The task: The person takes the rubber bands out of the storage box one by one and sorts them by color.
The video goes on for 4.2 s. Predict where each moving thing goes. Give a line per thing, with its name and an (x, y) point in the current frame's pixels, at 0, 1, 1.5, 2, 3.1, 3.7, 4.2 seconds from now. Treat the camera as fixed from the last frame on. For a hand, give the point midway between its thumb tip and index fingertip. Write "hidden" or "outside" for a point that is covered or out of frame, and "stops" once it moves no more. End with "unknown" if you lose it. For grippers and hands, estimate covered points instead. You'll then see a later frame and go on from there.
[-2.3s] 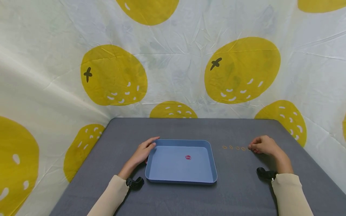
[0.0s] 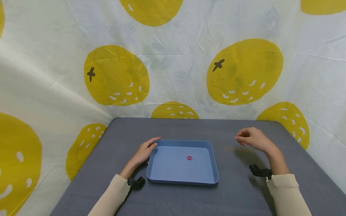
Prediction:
right hand: (239, 140) (224, 140) (210, 139) (200, 141) (191, 145) (190, 152) (193, 155)

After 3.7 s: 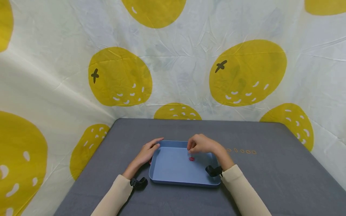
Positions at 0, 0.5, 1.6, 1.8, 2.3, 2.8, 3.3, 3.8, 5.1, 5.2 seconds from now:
red rubber band: hidden hidden hidden hidden (192, 158) (192, 158) (192, 158) (191, 156) (192, 151) (192, 150)

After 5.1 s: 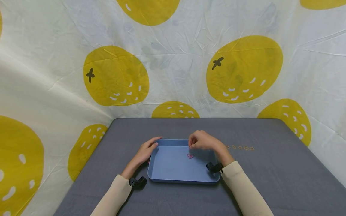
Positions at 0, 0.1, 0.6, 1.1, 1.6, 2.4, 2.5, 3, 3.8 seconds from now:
red rubber band: (190, 149) (190, 148) (191, 145) (200, 142) (213, 142) (234, 143) (237, 143) (247, 143) (244, 145)
right hand: (195, 148) (195, 148) (195, 146) (204, 143) (218, 143) (240, 143) (242, 143) (252, 143) (248, 146)

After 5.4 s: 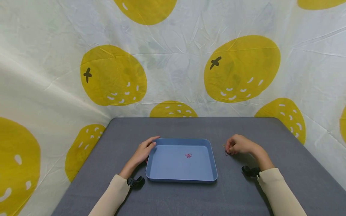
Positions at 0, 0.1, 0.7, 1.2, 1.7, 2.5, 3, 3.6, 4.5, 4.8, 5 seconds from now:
right hand: (232, 153) (232, 153) (230, 150) (221, 145) (202, 141) (191, 151) (194, 154) (195, 155) (194, 151) stops

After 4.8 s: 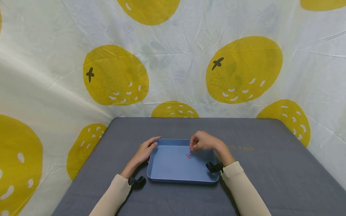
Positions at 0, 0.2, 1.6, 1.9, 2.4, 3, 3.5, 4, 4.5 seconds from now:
red rubber band: (191, 151) (191, 150) (220, 145) (227, 146) (235, 154) stops
right hand: (196, 150) (195, 149) (224, 145) (231, 147) (241, 153) (241, 156) (242, 154) (233, 147) (222, 145)

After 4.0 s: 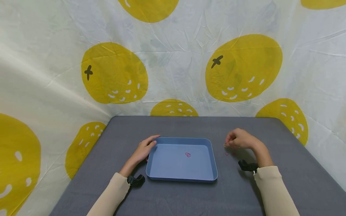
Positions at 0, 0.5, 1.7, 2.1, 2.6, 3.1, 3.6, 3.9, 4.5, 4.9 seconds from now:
right hand: (232, 146) (221, 143) (191, 149) (192, 153) (193, 155) (193, 155) (194, 154) (193, 153) (193, 150) (193, 148)

